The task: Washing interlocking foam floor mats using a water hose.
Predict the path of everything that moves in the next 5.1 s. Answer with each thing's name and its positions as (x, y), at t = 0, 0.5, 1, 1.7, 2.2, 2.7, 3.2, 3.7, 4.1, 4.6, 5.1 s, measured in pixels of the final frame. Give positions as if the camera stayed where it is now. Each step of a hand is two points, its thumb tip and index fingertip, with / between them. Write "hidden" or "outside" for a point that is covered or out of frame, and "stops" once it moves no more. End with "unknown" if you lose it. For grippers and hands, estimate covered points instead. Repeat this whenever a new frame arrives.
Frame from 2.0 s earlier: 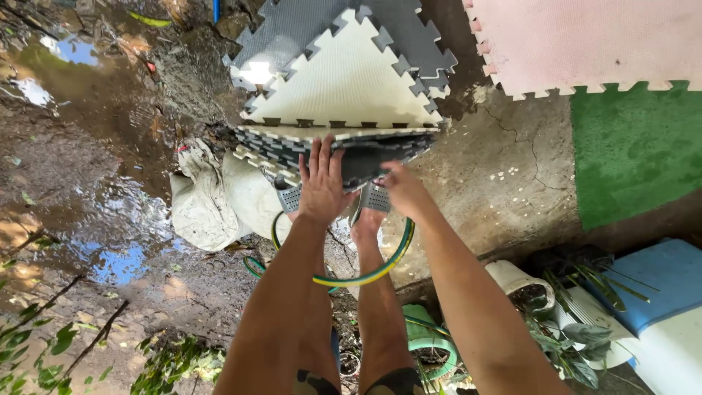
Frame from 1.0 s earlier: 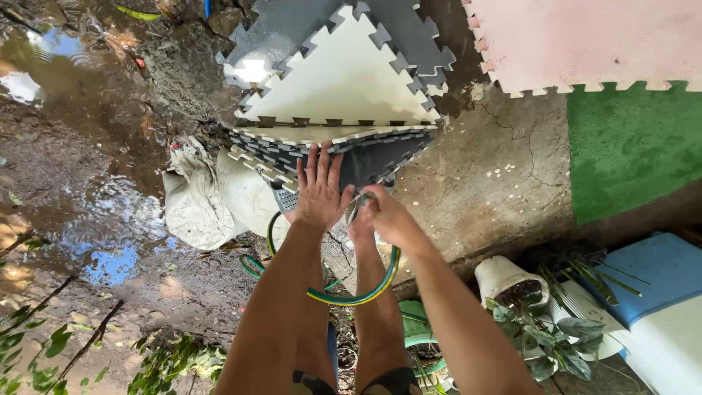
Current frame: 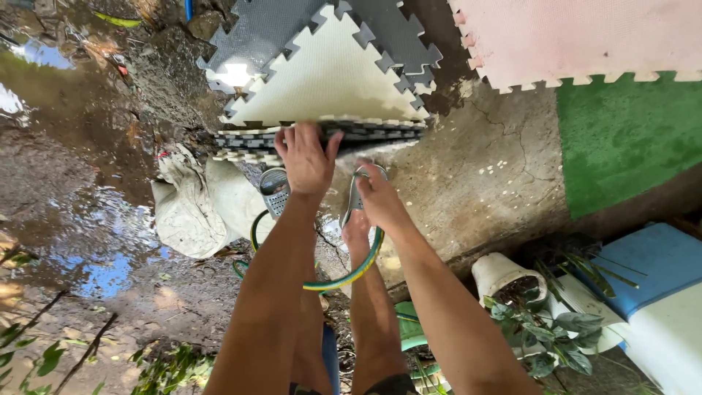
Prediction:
green and yellow water hose: (353, 276) (349, 247) (343, 264) (316, 253) (326, 249) (336, 244) (348, 239) (393, 232) (384, 259) (377, 275) (379, 292)
stack of grey and white triangular foam mats: (324, 126) (330, 102) (333, 120) (345, 127) hidden outside outside hidden hidden hidden hidden
stack of grey and white triangular foam mats: (274, 31) (274, 31) (274, 31) (274, 31) (274, 31) (274, 31) (274, 31) (274, 31) (342, 82) (332, 105) (341, 96)
left hand: (337, 135)/(319, 129) (344, 58)/(309, 22) (337, 152)/(322, 77) (397, 191)/(397, 121) unknown
right hand: (359, 182)/(358, 168) (365, 142)/(363, 121) (370, 162)/(366, 147) (389, 208)/(393, 190) unknown

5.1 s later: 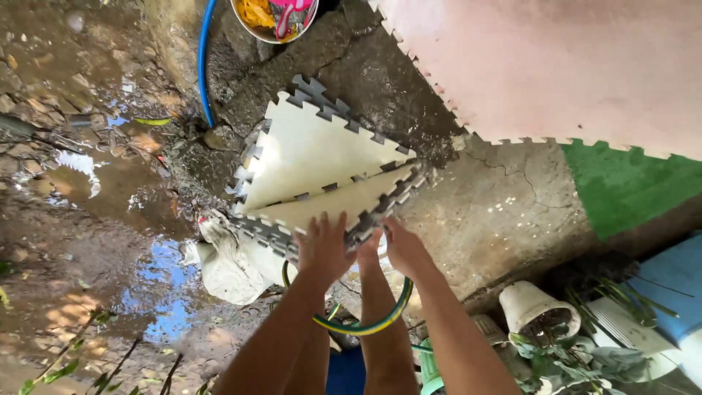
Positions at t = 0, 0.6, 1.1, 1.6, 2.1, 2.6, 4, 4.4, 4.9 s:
green and yellow water hose: (375, 327) (371, 334) (367, 323) (379, 326) (363, 331) (371, 320) (351, 268) (348, 261) (358, 271)
stack of grey and white triangular foam mats: (324, 176) (311, 180) (305, 175) (305, 178) (308, 175) (310, 178) (309, 165) (311, 166) (324, 170)
left hand: (360, 254)/(343, 218) (360, 247)/(323, 207) (359, 249)/(330, 219) (359, 249)/(337, 217) (358, 238)/(337, 191) (352, 230)/(337, 181) (325, 168)/(328, 143) (314, 162)/(322, 114) (312, 122)/(310, 98)
right hand: (390, 231)/(382, 219) (363, 243)/(357, 235) (366, 228)/(362, 222) (385, 231)/(382, 226) (352, 235)/(350, 230) (359, 228)/(356, 221) (343, 154)/(341, 146) (348, 140)/(345, 132) (353, 166)/(350, 155)

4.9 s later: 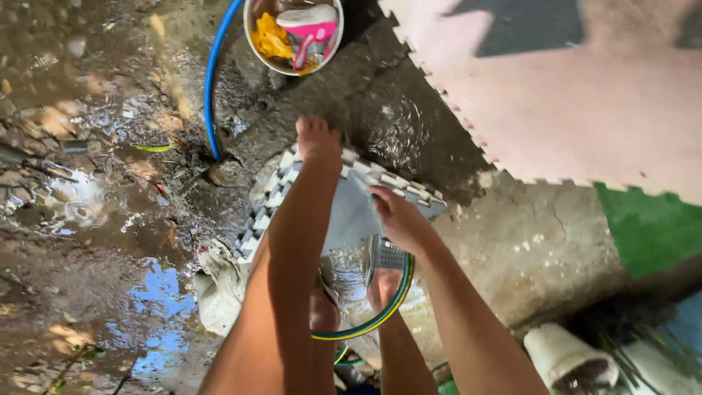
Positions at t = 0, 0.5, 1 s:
green and yellow water hose: (375, 321) (283, 343) outside
stack of grey and white triangular foam mats: (340, 206) (339, 247) (328, 239)
left hand: (330, 156)/(329, 132) (355, 269)/(356, 242) (343, 279)/(353, 249)
right hand: (373, 205)/(369, 193) outside (365, 290)/(362, 281)

